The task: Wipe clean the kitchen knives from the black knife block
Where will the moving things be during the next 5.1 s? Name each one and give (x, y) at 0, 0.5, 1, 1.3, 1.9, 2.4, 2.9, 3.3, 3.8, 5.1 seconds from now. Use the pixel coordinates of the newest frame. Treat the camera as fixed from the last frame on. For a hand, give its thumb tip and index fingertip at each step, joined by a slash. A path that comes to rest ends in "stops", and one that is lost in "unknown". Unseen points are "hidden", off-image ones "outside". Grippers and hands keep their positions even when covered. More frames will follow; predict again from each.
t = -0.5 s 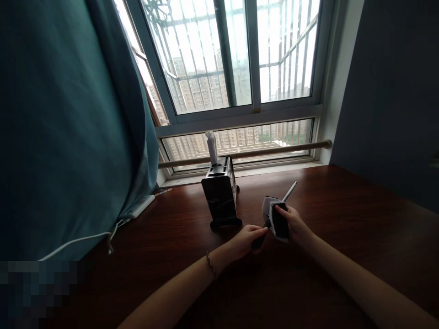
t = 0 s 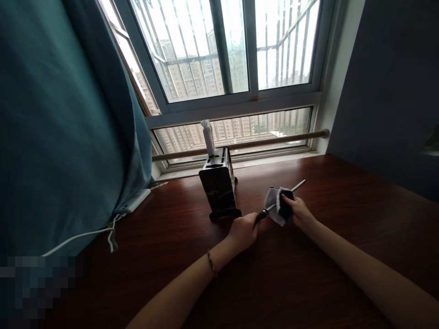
black-handled honing steel: (274, 204) (285, 211) (287, 220) (288, 217) (290, 219) (285, 218) (285, 216) (285, 218) (284, 221) (282, 213)
black and grey cleaning cloth: (289, 206) (299, 204) (308, 202) (311, 200) (315, 198) (313, 199) (319, 194) (314, 197) (305, 203) (284, 213)
left hand: (262, 224)/(262, 224) (271, 235)/(270, 234) (273, 244)/(272, 244) (272, 243)/(272, 244) (274, 245)/(272, 248) (265, 243)/(267, 243) (268, 237)/(270, 244) (267, 243)/(269, 244) (269, 243)/(272, 244) (262, 239)/(267, 232)

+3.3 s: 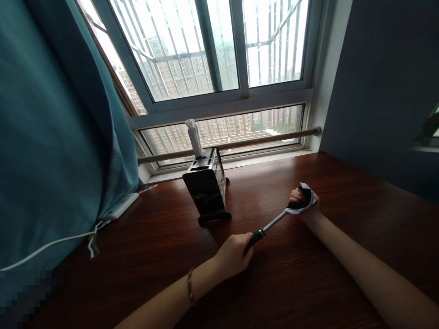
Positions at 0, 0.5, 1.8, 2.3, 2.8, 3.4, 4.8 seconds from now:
black and grey cleaning cloth: (303, 199) (295, 205) (273, 217) (279, 220) (279, 220) (279, 221) (304, 200)
left hand: (254, 249)/(257, 250) (257, 250)/(260, 250) (251, 244)/(256, 237) (261, 251)/(264, 251) (259, 251)/(263, 249) (257, 252)/(262, 249) (263, 256)/(267, 255)
right hand: (305, 190)/(307, 196) (303, 187)/(299, 199) (273, 197)/(273, 210) (275, 200)/(281, 213) (275, 199)/(277, 209) (276, 199)/(280, 213) (305, 182)/(309, 194)

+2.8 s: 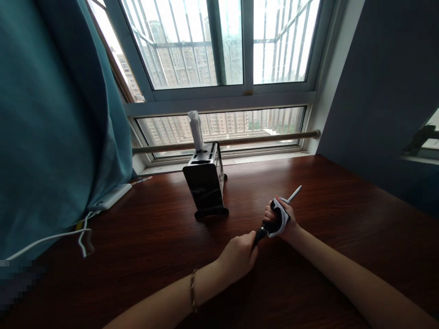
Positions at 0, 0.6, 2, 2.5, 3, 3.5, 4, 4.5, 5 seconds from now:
black-handled honing steel: (273, 219) (273, 220) (277, 223) (279, 223) (279, 226) (274, 223) (275, 224) (274, 223) (265, 211)
black and grey cleaning cloth: (277, 218) (277, 219) (302, 200) (307, 198) (311, 197) (299, 202) (303, 198) (300, 196) (269, 203)
left hand: (256, 248)/(260, 245) (254, 249)/(259, 246) (260, 252)/(264, 252) (267, 248)/(262, 254) (266, 252)/(260, 258) (254, 252)/(256, 252) (259, 243)/(263, 253) (264, 244)/(259, 255) (258, 235)/(258, 238)
right hand: (274, 197)/(276, 207) (275, 197)/(279, 211) (303, 183)/(306, 194) (311, 182)/(312, 192) (318, 184)/(317, 194) (304, 189)/(305, 197) (309, 185)/(308, 194) (314, 185)/(305, 188) (281, 188)/(272, 190)

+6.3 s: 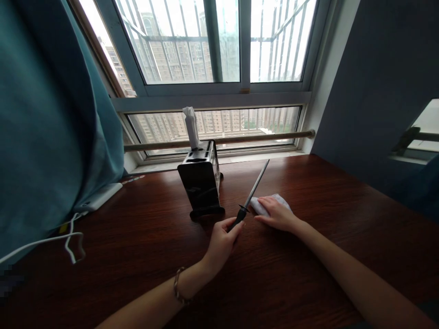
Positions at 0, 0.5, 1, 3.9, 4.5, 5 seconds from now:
black-handled honing steel: (250, 196) (252, 194) (256, 203) (273, 221) stops
black and grey cleaning cloth: (271, 205) (277, 191) (257, 199) hidden hidden (298, 194)
left hand: (247, 222)/(243, 232) (246, 223)/(245, 230) (250, 228)/(250, 233) (259, 249)/(262, 250) (257, 234)/(259, 250) (256, 240)/(253, 251)
right hand: (257, 217)/(256, 203) (287, 185)/(278, 179) (268, 202)/(263, 194) unknown

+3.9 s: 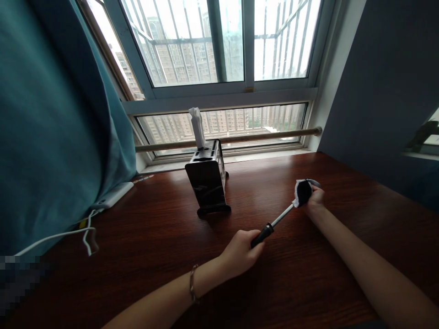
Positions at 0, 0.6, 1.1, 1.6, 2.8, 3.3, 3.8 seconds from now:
black-handled honing steel: (279, 218) (278, 219) (276, 219) (276, 218) (275, 216) (273, 217) (267, 215)
black and grey cleaning cloth: hidden hidden (305, 192) (305, 191) (296, 196) (291, 196) (285, 197)
left hand: (265, 246)/(268, 247) (263, 231)/(266, 247) (262, 238)/(260, 248) (263, 231)/(263, 248) (261, 228)/(262, 246) (261, 231)/(259, 246) (258, 231)/(257, 242)

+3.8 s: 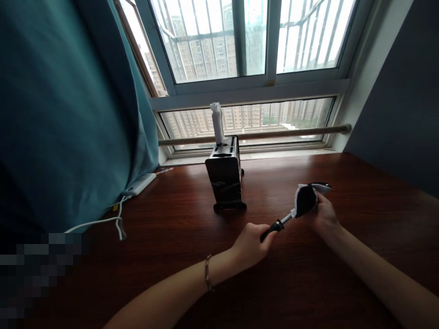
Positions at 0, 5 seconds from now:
black-handled honing steel: (288, 217) (296, 221)
black and grey cleaning cloth: (307, 199) (301, 215)
left hand: (278, 233)/(275, 244) (282, 244)/(280, 244)
right hand: (309, 192)/(307, 188) (301, 202)/(301, 204)

